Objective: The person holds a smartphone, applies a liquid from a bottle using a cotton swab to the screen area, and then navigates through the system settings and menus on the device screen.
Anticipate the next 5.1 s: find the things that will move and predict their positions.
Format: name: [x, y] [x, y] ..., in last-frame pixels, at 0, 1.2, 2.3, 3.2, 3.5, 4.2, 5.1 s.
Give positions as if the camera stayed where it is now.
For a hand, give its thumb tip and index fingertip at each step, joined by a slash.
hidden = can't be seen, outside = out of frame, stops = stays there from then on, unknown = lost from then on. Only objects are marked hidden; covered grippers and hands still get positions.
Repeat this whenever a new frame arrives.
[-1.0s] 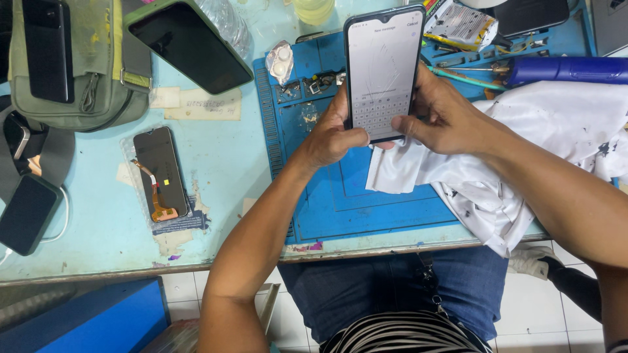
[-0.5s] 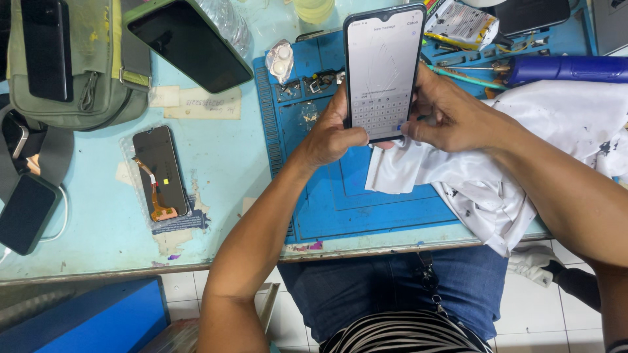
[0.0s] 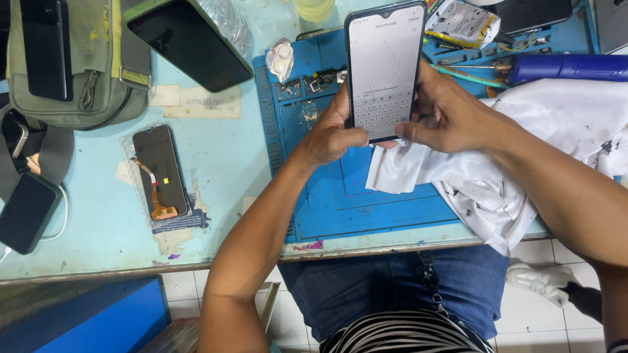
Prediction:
right hand: [399, 131]/[387, 61] [388, 132]/[395, 46] [379, 146]/[402, 45] [390, 138]/[398, 43] [395, 136]/[390, 48] [399, 132]/[387, 52] [378, 145]/[400, 42]

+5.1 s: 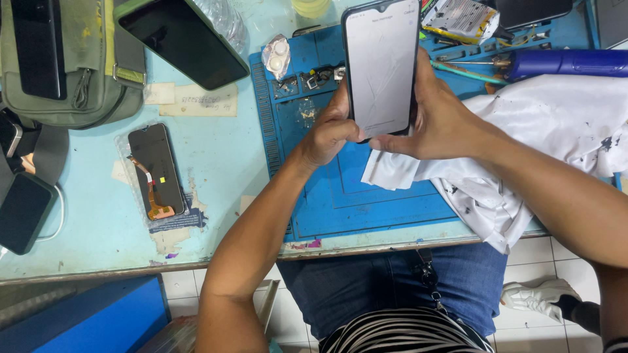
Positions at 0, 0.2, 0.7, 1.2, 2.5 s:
dark-framed smartphone with lit screen: [381, 69] [381, 70] [376, 70] [387, 80] [373, 69]
left hand: [353, 139]/[371, 62] [356, 137]/[374, 63] [352, 123]/[378, 62] [336, 83]/[399, 88] [326, 80]/[381, 65]
right hand: [378, 143]/[399, 38] [373, 143]/[396, 44] [387, 132]/[383, 57] [409, 80]/[389, 65] [373, 145]/[394, 44]

